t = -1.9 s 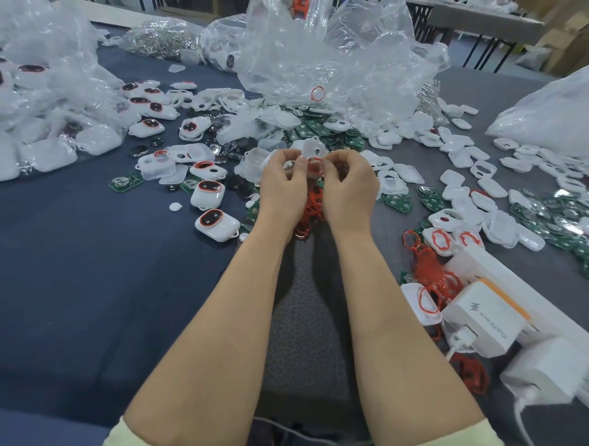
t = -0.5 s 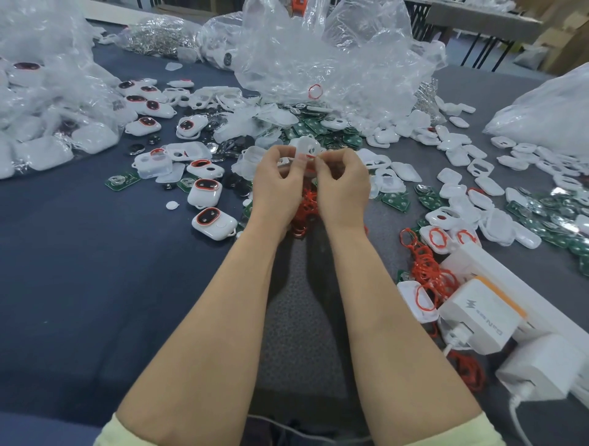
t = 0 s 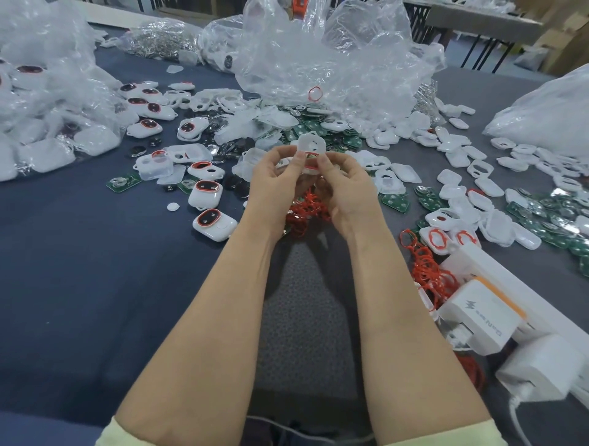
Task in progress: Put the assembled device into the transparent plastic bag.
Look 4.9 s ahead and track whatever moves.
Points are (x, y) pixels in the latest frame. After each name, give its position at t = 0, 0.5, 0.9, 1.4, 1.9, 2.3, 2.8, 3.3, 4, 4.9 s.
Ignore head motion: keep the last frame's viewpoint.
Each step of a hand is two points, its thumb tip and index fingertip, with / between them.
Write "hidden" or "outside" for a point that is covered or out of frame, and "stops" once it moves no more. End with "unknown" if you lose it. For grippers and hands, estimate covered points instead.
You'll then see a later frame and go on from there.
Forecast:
white plastic front shell: (311, 149) (307, 147) (323, 155) (313, 153) (229, 133) (197, 147) (293, 152) (299, 146) (306, 146) (294, 149)
black oval face plate: hidden hidden hidden hidden hidden hidden (314, 154) (307, 161) hidden (303, 165)
left hand: (302, 152)/(303, 152) (298, 156)/(299, 153) (305, 150)/(317, 145) (305, 150)/(298, 146) (224, 137)/(229, 146) (204, 150)/(205, 146) (287, 158)/(294, 155) (296, 148)/(309, 157) (309, 155)/(320, 164) (291, 149)/(294, 160)
right hand: (318, 158)/(321, 157) (304, 158)/(310, 155) (339, 137)/(327, 159) (319, 161)/(321, 154) (292, 160)/(289, 153) (244, 180)/(245, 176) (318, 158)/(321, 146) (317, 169)/(313, 159) (317, 165)/(313, 144) (301, 172)/(303, 159)

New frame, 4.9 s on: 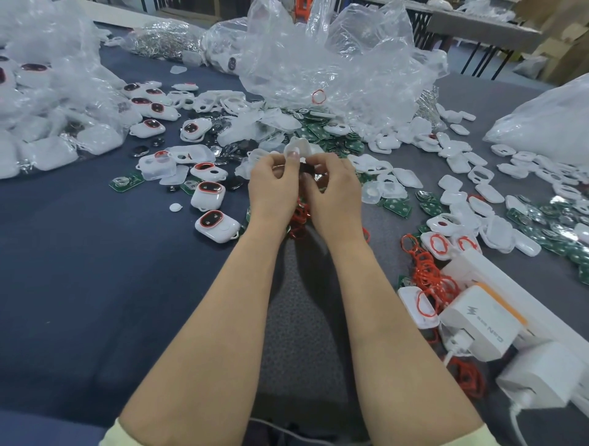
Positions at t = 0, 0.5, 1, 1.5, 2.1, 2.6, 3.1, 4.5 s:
white plastic front shell: (297, 152) (299, 159) (306, 155) (312, 156) (309, 163) (329, 154) (332, 163) (319, 155)
black oval face plate: (306, 168) (320, 160) (321, 156) (317, 159) (308, 166) (327, 148) (333, 152) (317, 166)
left hand: (295, 152)/(297, 162) (298, 156)/(302, 166) (305, 167)/(307, 152) (309, 167)/(315, 156) (304, 163)/(305, 164) (314, 171)/(325, 151) (300, 177)/(318, 144) (317, 171)/(315, 170)
right hand: (304, 174)/(306, 162) (331, 154)/(325, 160) (324, 162)/(333, 150) (322, 159)/(323, 156) (315, 166)/(314, 167) (331, 157)/(321, 165) (335, 159)/(336, 160) (327, 163)/(323, 159)

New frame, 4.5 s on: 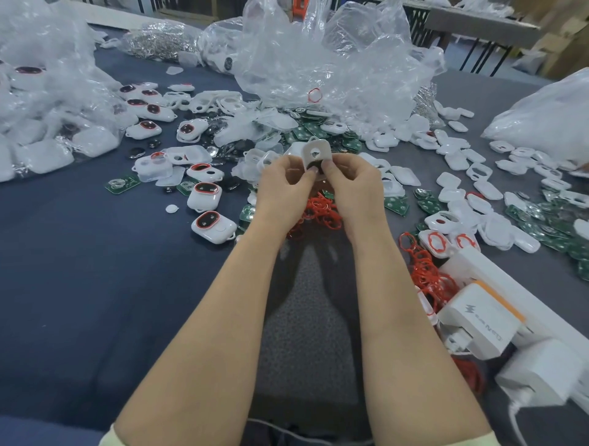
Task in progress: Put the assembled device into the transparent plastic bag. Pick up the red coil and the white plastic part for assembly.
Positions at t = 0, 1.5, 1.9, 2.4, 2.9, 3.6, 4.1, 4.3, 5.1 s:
white plastic front shell: (317, 154) (291, 159) (319, 156) (315, 143) (233, 145) (236, 139) (299, 166) (299, 166) (291, 156)
black oval face plate: (315, 166) hidden (319, 148) (274, 144) (229, 140) (231, 132) (295, 160) (294, 160) (289, 155)
small white button: hidden hidden hidden hidden hidden (257, 208) (323, 170) (323, 170) hidden
left hand: (314, 170)/(312, 169) (290, 157)/(290, 156) (310, 164)/(306, 135) (314, 146)/(311, 139) (237, 146)/(231, 144) (229, 136)/(222, 138) (293, 166)/(292, 161) (294, 166)/(293, 160) (289, 161)/(289, 149)
right hand: (324, 162)/(321, 158) (303, 159)/(297, 160) (327, 155)/(314, 151) (319, 144)/(313, 147) (287, 173)/(275, 166) (255, 213)/(256, 208) (334, 158)/(325, 156) (331, 165)/(326, 151) (299, 170)/(299, 168)

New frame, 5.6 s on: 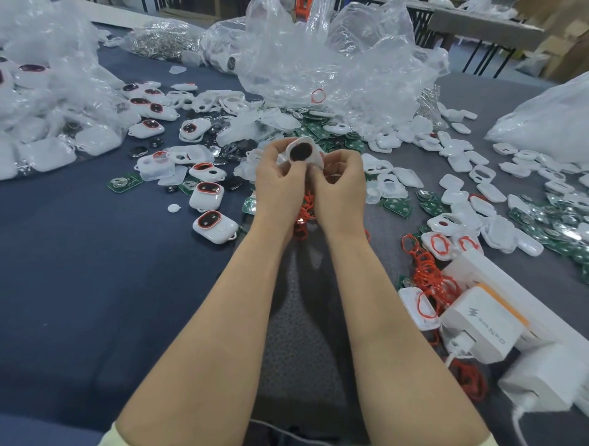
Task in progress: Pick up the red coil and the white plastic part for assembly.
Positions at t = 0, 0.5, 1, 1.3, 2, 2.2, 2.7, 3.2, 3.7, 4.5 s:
white plastic front shell: (305, 154) (310, 157) (281, 163) (292, 166) (307, 173) (309, 174) (304, 166) (302, 164) (306, 168) (311, 171)
black oval face plate: (301, 152) (307, 156) (277, 159) (288, 162) (305, 169) (306, 170) (304, 166) (303, 161) (306, 162) (311, 169)
translucent plastic insert: (372, 192) (369, 191) (368, 189) (367, 188) (333, 154) (336, 151) (307, 162) (303, 162) (306, 167) (311, 170)
left hand: (299, 164)/(301, 145) (309, 166)/(309, 147) (283, 166)/(274, 148) (293, 170)/(289, 153) (294, 150)/(307, 160) (294, 149)/(310, 160) (291, 154)/(301, 152) (300, 166)/(302, 151) (298, 163)/(302, 151) (317, 178)/(308, 155)
right hand: (309, 164)/(323, 159) (311, 168)/(328, 166) (370, 190)/(377, 184) (373, 183)/(373, 181) (343, 161)/(348, 150) (343, 161)/(347, 146) (310, 167)/(313, 160) (313, 163)/(316, 159) (321, 165)/(322, 162) (326, 169)/(325, 177)

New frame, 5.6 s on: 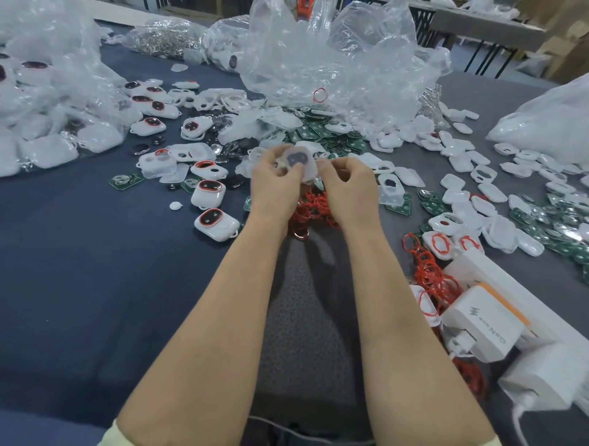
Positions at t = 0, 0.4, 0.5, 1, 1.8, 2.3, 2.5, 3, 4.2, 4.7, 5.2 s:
white plastic front shell: (299, 163) (220, 139) (226, 142) (297, 165) (312, 178) (314, 179) (314, 180) (314, 175) (317, 174) (260, 158) (284, 156)
black oval face plate: (296, 159) (215, 136) (221, 138) (293, 161) hidden hidden hidden hidden hidden hidden hidden
translucent plastic insert: (299, 163) (220, 139) (226, 142) (297, 165) hidden hidden hidden hidden hidden hidden hidden
green circuit board: hidden (268, 206) (278, 199) (332, 163) (312, 172) (314, 174) (314, 175) (313, 171) (317, 172) (258, 155) (282, 153)
white plastic back cover: (311, 147) (311, 147) (311, 147) (311, 147) (311, 147) (311, 147) (311, 147) (311, 147) (311, 147) (311, 147) (324, 156)
left hand: (300, 167)/(297, 147) (220, 143)/(201, 130) (227, 144)/(209, 130) (297, 170)/(294, 150) (294, 156)/(310, 156) (299, 158)/(315, 159) (300, 158)/(315, 158) (313, 178)/(319, 163) (318, 181)/(320, 160) (267, 161)/(258, 145) (284, 164)/(278, 145)
right hand: (319, 159)/(322, 168) (253, 208)/(257, 195) (257, 197)/(260, 191) (334, 163)/(339, 151) (321, 167)/(315, 158) (322, 165)/(314, 155) (322, 166)/(314, 154) (321, 166)/(322, 170) (326, 168)/(325, 168) (338, 172)/(323, 160) (304, 163)/(300, 154)

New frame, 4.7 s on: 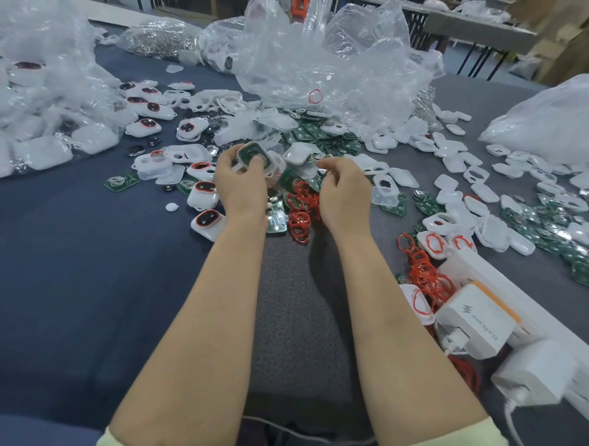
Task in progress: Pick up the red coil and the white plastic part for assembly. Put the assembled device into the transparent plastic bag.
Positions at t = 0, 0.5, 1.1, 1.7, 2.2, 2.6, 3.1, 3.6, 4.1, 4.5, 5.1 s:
white plastic front shell: (256, 159) (279, 157) (300, 169) (298, 171) (296, 171) (289, 169) (289, 167) (290, 168) (288, 164) stops
green circuit board: (254, 156) (277, 154) (298, 167) (297, 168) (294, 168) (287, 166) (287, 166) (288, 165) (287, 161) (283, 162) (282, 161)
white plastic back cover: (301, 153) (316, 159) (332, 166) (329, 171) (327, 168) (322, 168) (315, 157) (330, 178) (317, 178) (326, 185) (330, 185)
left hand: (263, 162)/(254, 146) (280, 165)/(274, 146) (303, 172)/(302, 156) (302, 175)/(302, 159) (299, 174)/(299, 158) (294, 172)/(291, 157) (269, 155)/(282, 154) (283, 170)/(281, 156) (289, 174)/(291, 155) (291, 164)/(285, 155) (288, 162)/(280, 152)
right hand: (333, 173)/(319, 161) (299, 164)/(295, 155) (353, 167)/(343, 158) (341, 172)/(340, 159) (329, 177)/(327, 155) (315, 177)/(329, 152) (307, 159)/(325, 151) (332, 181)/(340, 165) (303, 170)/(300, 164) (338, 162)/(326, 152) (328, 189)/(336, 181)

